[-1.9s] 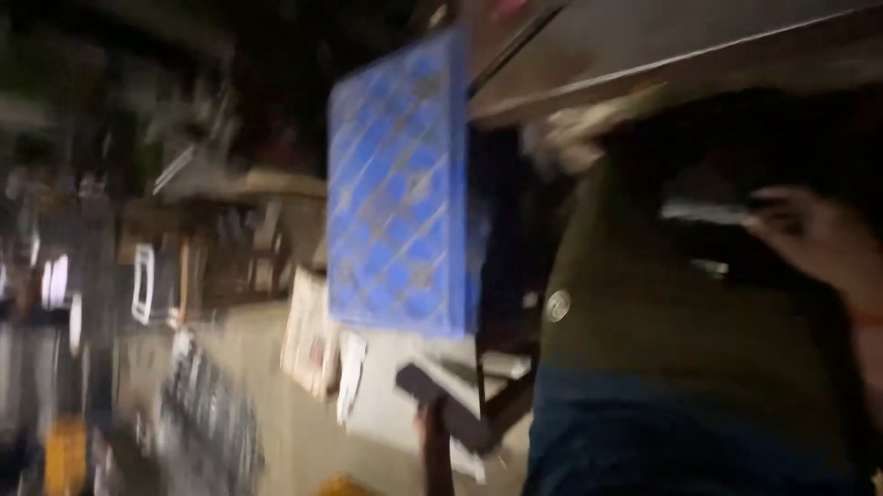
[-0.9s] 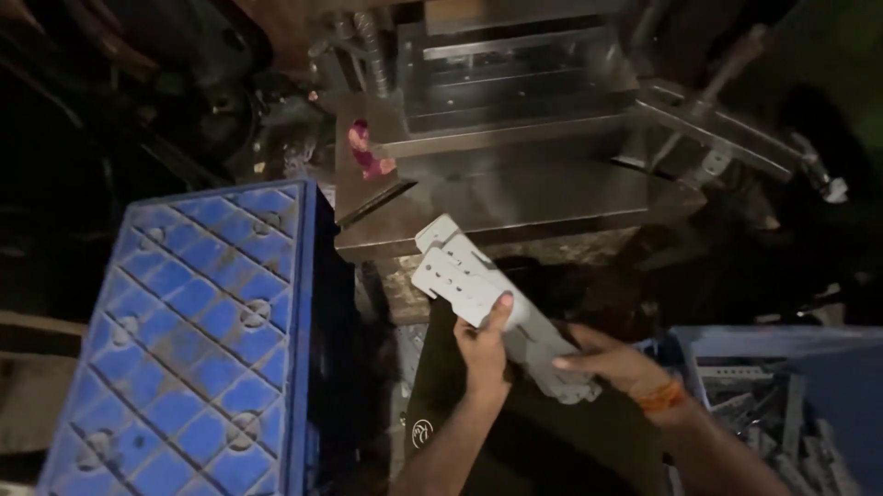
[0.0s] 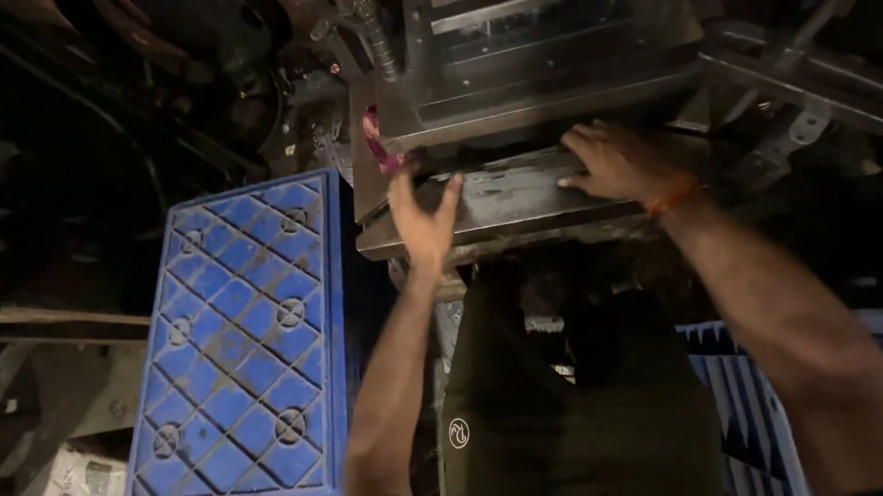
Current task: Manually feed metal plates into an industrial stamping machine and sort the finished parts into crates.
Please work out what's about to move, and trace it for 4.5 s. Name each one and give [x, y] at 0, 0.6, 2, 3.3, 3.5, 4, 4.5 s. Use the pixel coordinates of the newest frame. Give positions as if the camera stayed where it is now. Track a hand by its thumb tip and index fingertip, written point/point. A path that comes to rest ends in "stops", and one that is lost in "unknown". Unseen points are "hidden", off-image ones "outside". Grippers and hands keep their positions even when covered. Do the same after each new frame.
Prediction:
stack of flat metal plates: [524, 179] [546, 166] [554, 183] [522, 190] [526, 183] [529, 184] [527, 172]
left hand: [459, 179]/[432, 166] [472, 157]/[462, 161] [472, 163]/[468, 173] [465, 163]/[461, 163] [518, 191]/[492, 175] [525, 217]/[500, 183] [513, 203]/[493, 180]
right hand: [563, 185]/[567, 139] [616, 153]/[638, 132] [613, 147]/[624, 136] [538, 200]/[557, 143] [541, 199]/[560, 158] [547, 218]/[552, 164] [545, 201]/[554, 168]

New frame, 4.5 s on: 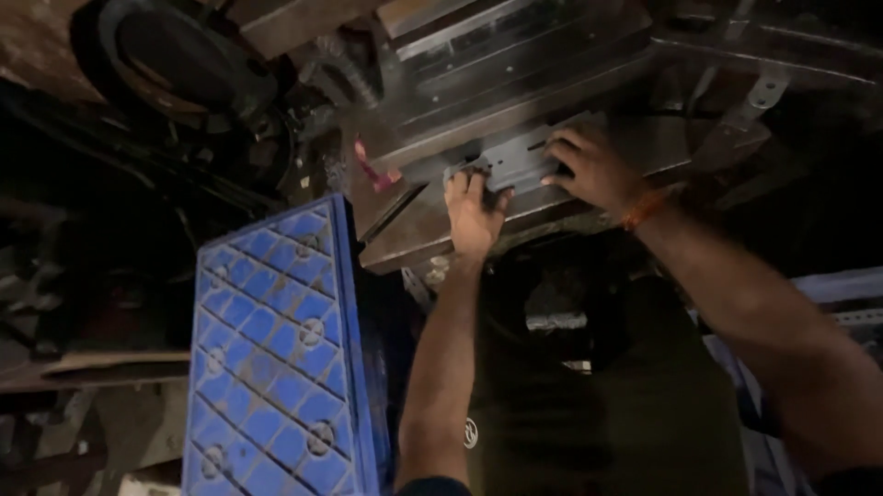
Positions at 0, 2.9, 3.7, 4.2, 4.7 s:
stack of flat metal plates: [521, 160] hidden hidden [531, 201] [531, 201]
slotted metal plate: hidden outside outside [341, 495] [494, 351]
left hand: [510, 193]/[487, 172] outside outside outside/[363, 495] [520, 355]/[502, 332]

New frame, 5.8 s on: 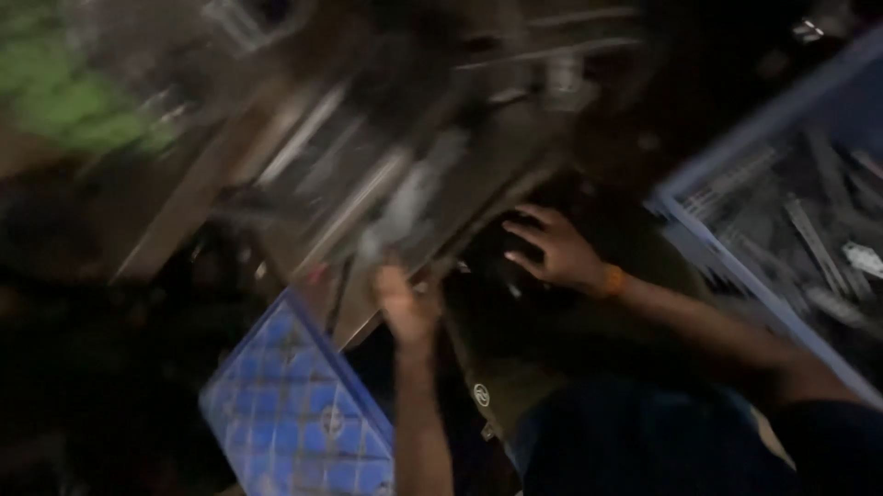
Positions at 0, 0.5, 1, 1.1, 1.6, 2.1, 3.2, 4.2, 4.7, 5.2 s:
slotted metal plate: [414, 190] [406, 188] [374, 121] [367, 116] [362, 113] [362, 113] hidden [497, 153] [664, 211] [655, 187]
slotted metal plate: hidden hidden hidden hidden hidden [428, 170] [444, 167] [370, 148] [363, 99] [363, 115]
left hand: [432, 270]/[394, 250] [374, 239]/[374, 222] [354, 188]/[344, 148] [347, 173]/[347, 148] [408, 191]/[388, 167] [405, 212]/[404, 214] [418, 230]/[413, 194] [372, 207]/[362, 184] [396, 145]/[371, 118] [395, 215]/[399, 207]
right hand: [510, 256]/[507, 221] [587, 277]/[594, 257] [599, 273]/[605, 251] [598, 272]/[604, 251] [598, 273]/[607, 250] [599, 271]/[607, 249] [565, 208]/[562, 188] [529, 173]/[537, 174] [638, 216]/[635, 222] [626, 197]/[626, 201]

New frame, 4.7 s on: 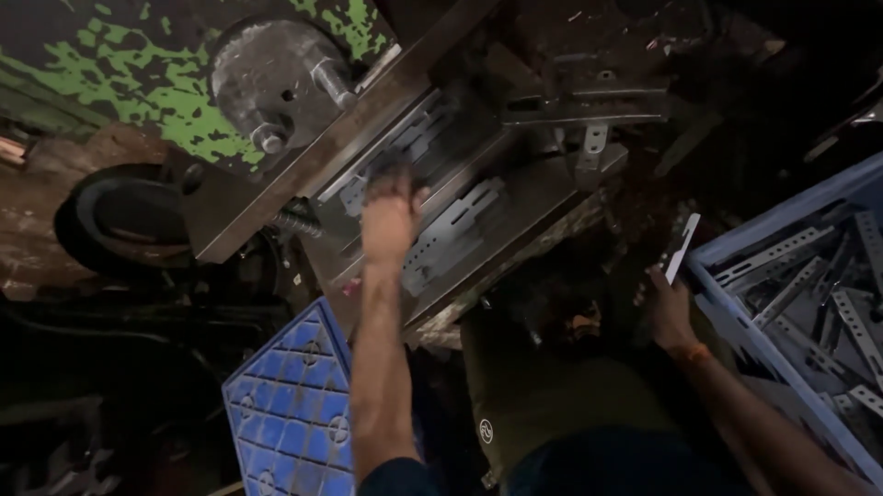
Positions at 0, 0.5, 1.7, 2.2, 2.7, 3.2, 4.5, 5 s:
slotted metal plate: [675, 265] [664, 241] [594, 219] [633, 272] [620, 252] [418, 225] [640, 265] [581, 221]
slotted metal plate: [400, 149] [399, 162] [639, 204] [659, 266] [654, 241] [456, 212] [648, 267] [612, 209]
slotted metal plate: hidden [451, 213] [409, 175] [397, 168] [397, 168] [397, 168] [652, 264] [597, 213]
slotted metal plate: hidden hidden hidden hidden [452, 221] [425, 243] [381, 157] [390, 160]
left hand: [423, 190]/[404, 165] [420, 250]/[424, 243] [397, 232]/[395, 215] [433, 207]/[417, 181] [418, 248]/[424, 236] [434, 260]/[434, 265] [442, 231]/[427, 221] [445, 244]/[425, 230]
right hand: [653, 268]/[650, 273] [640, 249]/[640, 253] [604, 223]/[593, 221] [646, 263]/[626, 265] [626, 251]/[621, 248] [460, 210]/[443, 187] [641, 264]/[628, 260] [568, 247]/[597, 238]

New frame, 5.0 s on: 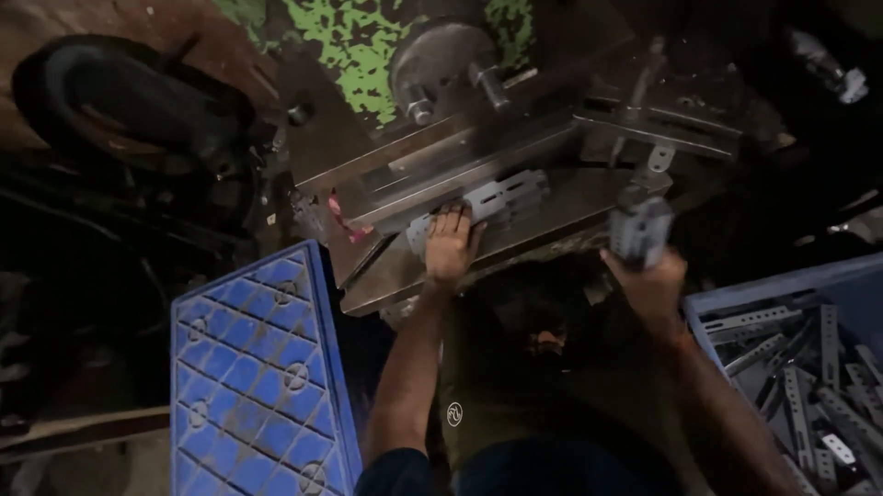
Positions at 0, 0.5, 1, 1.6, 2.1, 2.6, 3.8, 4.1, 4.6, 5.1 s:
slotted metal plate: [639, 231] [476, 168] [639, 293] [811, 474] hidden hidden hidden hidden hidden hidden
slotted metal plate: [646, 231] [482, 169] [643, 296] [812, 478] hidden hidden hidden hidden hidden hidden
slotted metal plate: [632, 231] [480, 163] [638, 291] [807, 469] hidden hidden hidden hidden hidden hidden
slotted metal plate: [453, 124] [461, 130] [634, 296] [810, 471] hidden hidden hidden hidden hidden hidden
slotted metal plate: hidden hidden hidden [481, 190] [453, 204] [463, 115] [420, 141] [409, 147] [467, 175] [675, 313]
slotted metal plate: hidden hidden hidden hidden hidden hidden hidden [441, 213] [442, 207] [448, 116]
left hand: [485, 223]/[468, 204] [487, 233]/[472, 213] [497, 242]/[470, 220] [460, 229]/[441, 209] [432, 234]/[427, 228] [442, 147]/[446, 123] [398, 230]/[393, 208] [417, 242]/[421, 237] [439, 237]/[446, 225] [446, 146]/[445, 124]
right hand: [605, 255]/[633, 254] [493, 181]/[494, 153] [647, 314]/[663, 282] [767, 458]/[799, 434] [596, 331]/[603, 298] [600, 332]/[609, 303] [570, 227]/[569, 204] [482, 193]/[480, 164] [488, 192]/[496, 171] [659, 297]/[654, 305]

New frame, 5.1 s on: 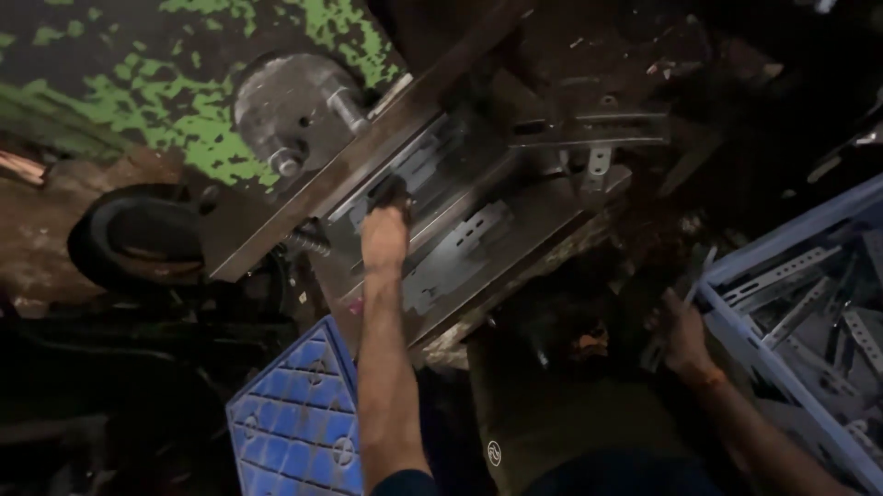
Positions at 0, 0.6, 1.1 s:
slotted metal plate: [683, 303] [659, 272] [440, 255]
slotted metal plate: [403, 176] [399, 189] [395, 200]
slotted metal plate: hidden [451, 240] [439, 272]
left hand: [408, 203]/[402, 183] [426, 276]/[425, 273] [432, 290]/[436, 274]
right hand: [665, 289]/[663, 298] [637, 266]/[633, 277] [466, 234]/[441, 218]

